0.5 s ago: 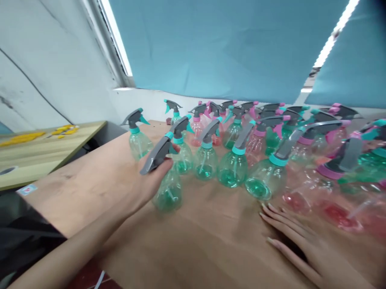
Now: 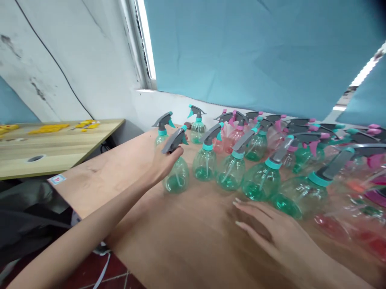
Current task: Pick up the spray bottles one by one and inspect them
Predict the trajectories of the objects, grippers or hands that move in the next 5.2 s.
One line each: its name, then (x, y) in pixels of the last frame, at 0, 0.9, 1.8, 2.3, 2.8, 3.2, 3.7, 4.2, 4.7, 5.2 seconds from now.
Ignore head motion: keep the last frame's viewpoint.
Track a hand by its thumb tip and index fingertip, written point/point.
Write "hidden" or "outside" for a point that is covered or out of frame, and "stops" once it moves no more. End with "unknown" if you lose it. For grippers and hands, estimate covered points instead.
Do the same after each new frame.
green spray bottle with grey and teal trigger: (176, 166) (182, 153) (185, 142) stops
green spray bottle with grey and teal trigger: (205, 159) (205, 159) (205, 160) (208, 210) (310, 234) (320, 233) (321, 231) (321, 232) (320, 231) (318, 230)
left hand: (181, 149)/(187, 136) (189, 134)/(187, 129) (177, 146)/(169, 133) (240, 199)/(236, 169) (352, 224)/(369, 219) (369, 227)/(382, 221) (362, 222)/(369, 221) (364, 221)/(363, 222) unknown
right hand: (245, 221)/(235, 207) (201, 156)/(210, 142) (199, 153)/(208, 143) (208, 217)/(204, 198) (313, 285)/(298, 222) (318, 284)/(297, 232) (319, 270)/(298, 231) (321, 267)/(298, 232) stops

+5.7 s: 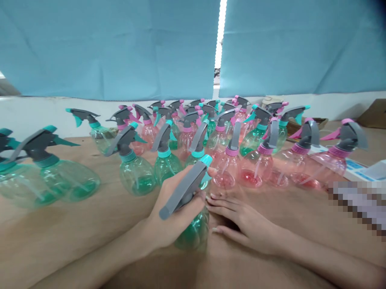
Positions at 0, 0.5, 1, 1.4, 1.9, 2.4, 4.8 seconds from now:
left hand: (203, 193)/(209, 188) (203, 194)/(209, 188) (202, 195)/(208, 187) (203, 193)/(205, 192) (203, 193)/(203, 193) (200, 194)/(206, 192) (201, 195)/(204, 187)

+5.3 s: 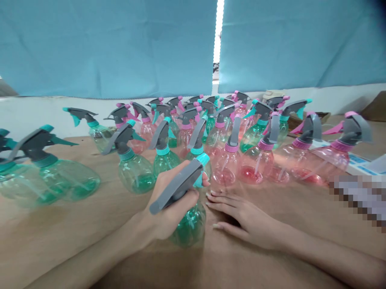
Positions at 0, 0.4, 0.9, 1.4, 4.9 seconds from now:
right hand: (216, 230)/(205, 204) (215, 230)/(205, 204) (215, 229)/(205, 205) (216, 230)/(205, 204) (213, 218)/(204, 213)

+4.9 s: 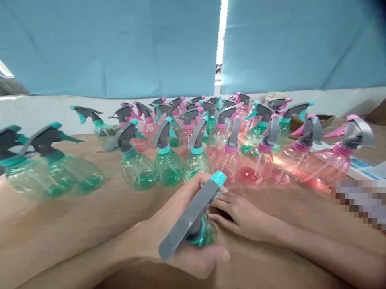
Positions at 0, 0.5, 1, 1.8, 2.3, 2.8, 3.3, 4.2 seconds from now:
green spray bottle with grey and teal trigger: hidden hidden (204, 247) (195, 218) (197, 220) (131, 243) (88, 195) (104, 174)
green spray bottle with grey and teal trigger: (136, 163) (136, 163) (136, 163) (136, 163) (136, 163) (136, 163) (136, 163) (137, 171)

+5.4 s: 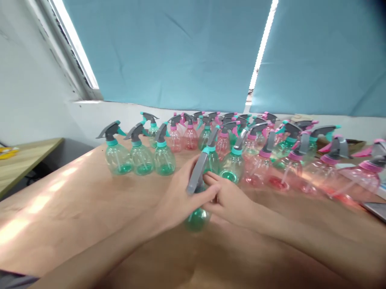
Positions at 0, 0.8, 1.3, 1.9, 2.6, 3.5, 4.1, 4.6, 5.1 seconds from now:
green spray bottle with grey and teal trigger: (197, 201) (234, 190) (236, 186) stops
left hand: (215, 185)/(209, 159) (247, 174)/(253, 164) (245, 175)/(246, 171) (249, 174)/(263, 159) (250, 175)/(262, 168) (249, 175)/(260, 162) (249, 175)/(262, 163) (250, 176)/(259, 164) (250, 176)/(259, 164)
right hand: (199, 197)/(196, 190) (243, 226)/(231, 196) (244, 222)/(231, 194) (243, 219)/(231, 194) (244, 220)/(231, 192) (248, 219)/(234, 194) (246, 217)/(235, 190) stops

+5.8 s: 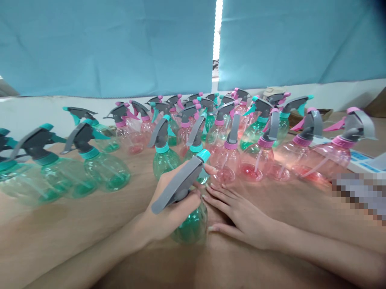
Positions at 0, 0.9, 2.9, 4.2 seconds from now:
left hand: (198, 195)/(214, 175) (199, 190)/(212, 172) (207, 200)/(212, 171) unknown

